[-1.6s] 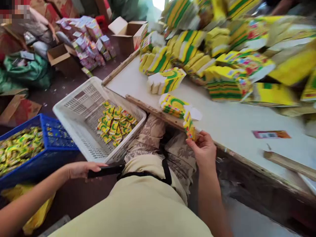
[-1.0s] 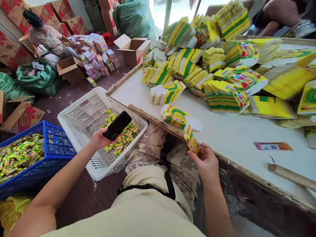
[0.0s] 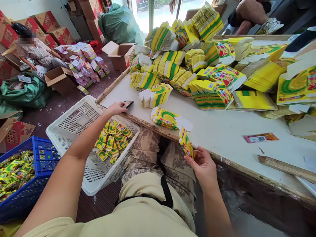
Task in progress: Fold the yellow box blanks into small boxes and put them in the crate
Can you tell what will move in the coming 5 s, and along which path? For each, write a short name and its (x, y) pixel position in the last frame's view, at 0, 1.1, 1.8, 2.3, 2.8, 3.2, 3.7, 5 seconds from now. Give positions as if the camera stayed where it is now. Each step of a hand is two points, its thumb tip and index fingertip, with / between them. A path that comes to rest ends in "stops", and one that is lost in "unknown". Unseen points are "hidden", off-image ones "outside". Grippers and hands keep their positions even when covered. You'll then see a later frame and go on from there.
yellow box blank: (186, 144) (179, 142) (169, 134) (146, 127) (149, 124) (148, 127) (151, 134) (149, 139)
left hand: (126, 110)/(124, 104) (132, 112)/(125, 105) (132, 112)/(123, 100) (143, 121)/(149, 120) unknown
right hand: (184, 155)/(190, 146) (179, 152)/(184, 143) (169, 144)/(173, 135) (150, 139)/(152, 133) (151, 132)/(151, 128) (156, 128)/(153, 127) (155, 126)/(149, 123) (148, 146)/(149, 139)

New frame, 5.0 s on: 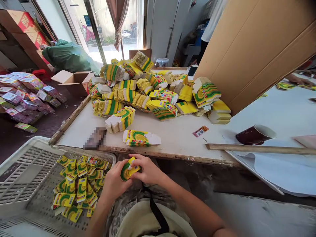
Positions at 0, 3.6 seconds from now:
right hand: (131, 179)/(129, 170) (145, 143)/(145, 136)

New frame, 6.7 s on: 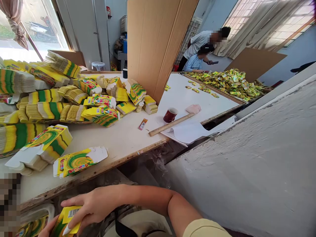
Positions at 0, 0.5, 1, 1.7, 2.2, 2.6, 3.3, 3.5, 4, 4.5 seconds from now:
yellow box blank: (79, 161) (79, 161) (79, 161) (75, 164) (72, 165) outside (57, 227) (63, 220) (64, 224) (67, 226)
right hand: (76, 226)/(70, 227) (76, 231)/(61, 223) (71, 232)/(60, 202) (89, 167)/(85, 158) (87, 169)/(83, 159) outside/(43, 232) (70, 219)/(66, 225) (64, 216)/(70, 175) outside/(51, 220) (83, 223)/(76, 221)

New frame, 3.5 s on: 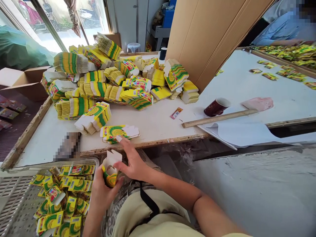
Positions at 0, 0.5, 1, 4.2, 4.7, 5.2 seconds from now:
yellow box blank: (119, 133) (119, 133) (119, 133) (109, 172) (112, 173) (66, 184)
right hand: (111, 168)/(114, 142) (111, 182)/(101, 168) (120, 178)/(115, 174) (110, 174)/(107, 175) (114, 179)/(113, 173) (129, 136)/(128, 132)

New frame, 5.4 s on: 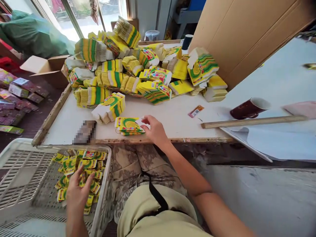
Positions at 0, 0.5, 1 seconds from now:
yellow box blank: (130, 124) (126, 126) (103, 158)
left hand: (93, 172)/(84, 165) (124, 165)/(120, 152) (91, 162)/(109, 152)
right hand: (142, 126)/(141, 121) (135, 135)/(135, 127) (116, 173)/(116, 158)

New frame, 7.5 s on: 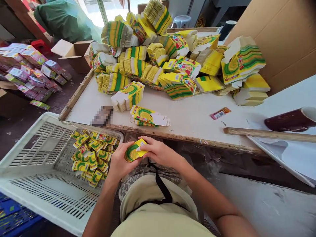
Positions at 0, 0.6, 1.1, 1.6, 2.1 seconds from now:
yellow box blank: (148, 116) (143, 114) (121, 142) (129, 144) (138, 146)
left hand: (139, 157)/(135, 143) (111, 148)/(99, 140) (117, 139)/(127, 134) (126, 143)/(125, 142) (142, 156)/(137, 140)
right hand: (144, 154)/(139, 151) (150, 121)/(150, 113) (134, 155)/(133, 138) (138, 145)/(138, 147) (143, 151)/(139, 138)

